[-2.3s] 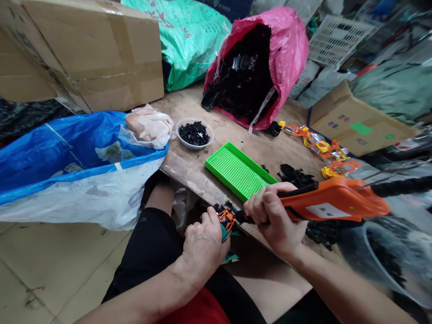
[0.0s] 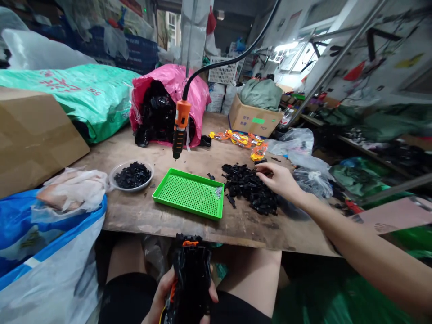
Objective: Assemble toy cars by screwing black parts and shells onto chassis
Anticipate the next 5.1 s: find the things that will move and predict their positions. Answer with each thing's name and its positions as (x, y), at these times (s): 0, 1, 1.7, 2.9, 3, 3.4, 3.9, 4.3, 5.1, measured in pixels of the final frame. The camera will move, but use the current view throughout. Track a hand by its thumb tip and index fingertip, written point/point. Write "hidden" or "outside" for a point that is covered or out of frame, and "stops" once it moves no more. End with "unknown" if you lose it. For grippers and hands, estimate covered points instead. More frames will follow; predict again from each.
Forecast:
black and yellow toy car: (190, 283) (189, 294) (197, 279) (190, 294) (189, 296) (187, 296) (189, 293) (191, 294) (193, 301)
small black plastic clip: hidden hidden hidden (254, 205) (248, 208) (240, 220) (248, 223) (248, 226) (197, 255)
left hand: (177, 262)/(210, 268) (175, 263)/(210, 274) (195, 261)/(213, 261) (183, 264)/(211, 271) (182, 264)/(212, 273) (180, 263)/(211, 273) (183, 262)/(213, 270) (182, 259)/(215, 271) (186, 261)/(212, 275)
right hand: (257, 174)/(254, 169) (261, 178)/(257, 177) (291, 193)/(286, 191) (254, 205)/(256, 202) (246, 210)/(246, 203) (237, 217)/(236, 213) (247, 221)/(247, 219) (252, 226)/(250, 223) (201, 257)/(198, 261)

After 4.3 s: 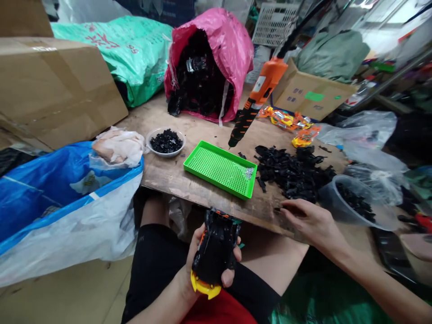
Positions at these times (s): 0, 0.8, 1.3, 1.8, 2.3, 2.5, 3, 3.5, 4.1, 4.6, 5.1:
black and yellow toy car: (215, 252) (216, 258) (216, 260) (214, 260) (219, 261) (220, 262) (219, 252) (217, 247) (222, 251) (225, 267) (226, 271)
small black plastic clip: (278, 210) (223, 223) (220, 222) (229, 218) hidden hidden hidden hidden hidden hidden hidden
elongated black plastic part: (261, 184) (261, 184) (261, 184) (261, 184) (261, 184) (261, 184) (261, 184) (261, 184) (265, 179) (245, 218) (238, 227)
left hand: (207, 222)/(239, 240) (211, 225)/(237, 243) (211, 226)/(235, 243) (209, 229)/(240, 248) (209, 231)/(247, 252) (209, 231)/(246, 253) (215, 230)/(242, 252) (225, 238)/(244, 244) (226, 241)/(247, 248) (216, 234)/(254, 265) (220, 237)/(257, 269)
right hand: (283, 210)/(280, 208) (227, 225)/(223, 227) (223, 225)/(226, 232) (224, 228)/(224, 220) (232, 225)/(228, 207) (227, 231)/(222, 213) (226, 230)/(222, 213) (265, 195)/(260, 199) (268, 183)/(263, 184) (250, 223)/(247, 222) (241, 230)/(239, 231)

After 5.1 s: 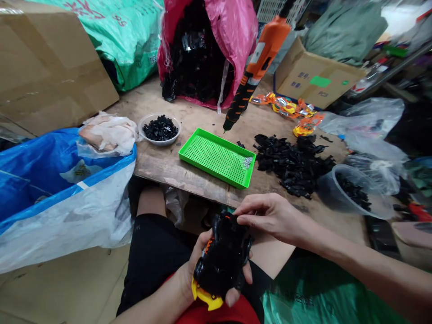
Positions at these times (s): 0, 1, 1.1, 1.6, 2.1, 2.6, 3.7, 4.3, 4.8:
orange electric screwdriver: (255, 72) (255, 72) (255, 72) (255, 72) (254, 74) (262, 103) (261, 109) (261, 110) (270, 106)
black and yellow toy car: (220, 259) (213, 256) (212, 254) (206, 238) (205, 225) (209, 218) stops
elongated black plastic part: (233, 216) (224, 213) (222, 211) hidden hidden hidden hidden hidden hidden
left hand: (214, 227)/(251, 257) (206, 227)/(243, 253) (203, 225)/(243, 250) (196, 213)/(231, 231) (200, 214)/(217, 213) (205, 213)/(223, 214) (205, 208)/(223, 209) (205, 210)/(220, 210) (207, 207)/(224, 208)
right hand: (237, 219)/(234, 220) (229, 218)/(229, 219) (229, 213)/(227, 213) (250, 106)/(268, 82) (231, 85)/(235, 78) (241, 107)/(245, 108) (241, 108)/(245, 115) (241, 109)/(246, 115) (248, 105)/(253, 111)

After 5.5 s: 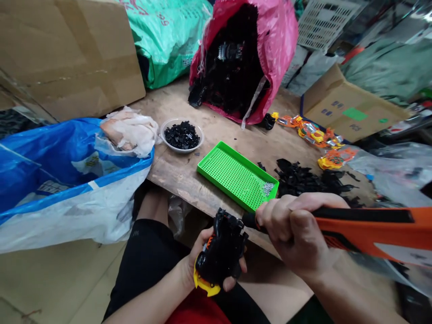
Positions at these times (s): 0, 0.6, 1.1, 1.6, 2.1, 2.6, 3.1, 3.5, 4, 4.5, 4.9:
orange electric screwdriver: (354, 232) (333, 239) (315, 228) (306, 211) (352, 164) (319, 144) (311, 144) (310, 143) (341, 147) (372, 273) (345, 261)
left hand: (215, 225)/(244, 251) (214, 225)/(244, 252) (214, 225)/(244, 250) (214, 225)/(242, 250) (214, 226)/(244, 248) (216, 225)/(244, 245) (218, 224)/(246, 244) (219, 225)/(246, 244) (217, 225)/(247, 244) (218, 223)/(248, 244) (218, 222)/(247, 240)
right hand: (299, 212)/(298, 215) (279, 222)/(280, 223) (266, 213)/(268, 223) (251, 202)/(257, 207) (306, 150)/(309, 159) (292, 136)/(294, 142) (286, 136)/(288, 142) (284, 137)/(287, 143) (305, 135)/(310, 144) (317, 245)/(314, 246) (291, 238)/(287, 241)

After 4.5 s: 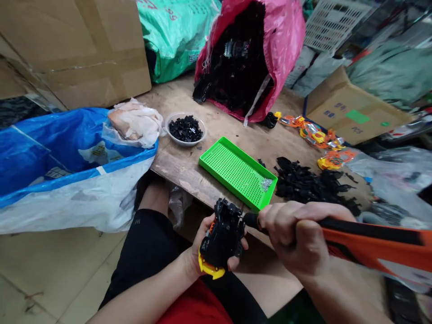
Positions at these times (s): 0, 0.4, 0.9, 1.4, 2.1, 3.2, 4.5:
orange electric screwdriver: (351, 241) (331, 235) (327, 235) (313, 227) (369, 171) (308, 146) (370, 213)
right hand: (306, 222)/(304, 225) (284, 219)/(281, 223) (277, 217)/(274, 226) (263, 210)/(265, 219) (316, 151)/(314, 164) (284, 136)/(288, 143) (316, 181)/(318, 195)

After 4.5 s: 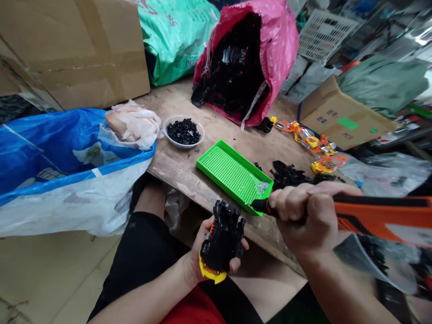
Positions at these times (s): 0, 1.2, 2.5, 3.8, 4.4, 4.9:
orange electric screwdriver: (361, 216) (321, 233) (311, 220) (307, 147) (301, 148) (307, 147)
right hand: (310, 185)/(312, 199) (275, 214)/(274, 222) (261, 204)/(266, 210) (286, 138)/(287, 145) (282, 139)/(284, 145) (285, 138)/(288, 144)

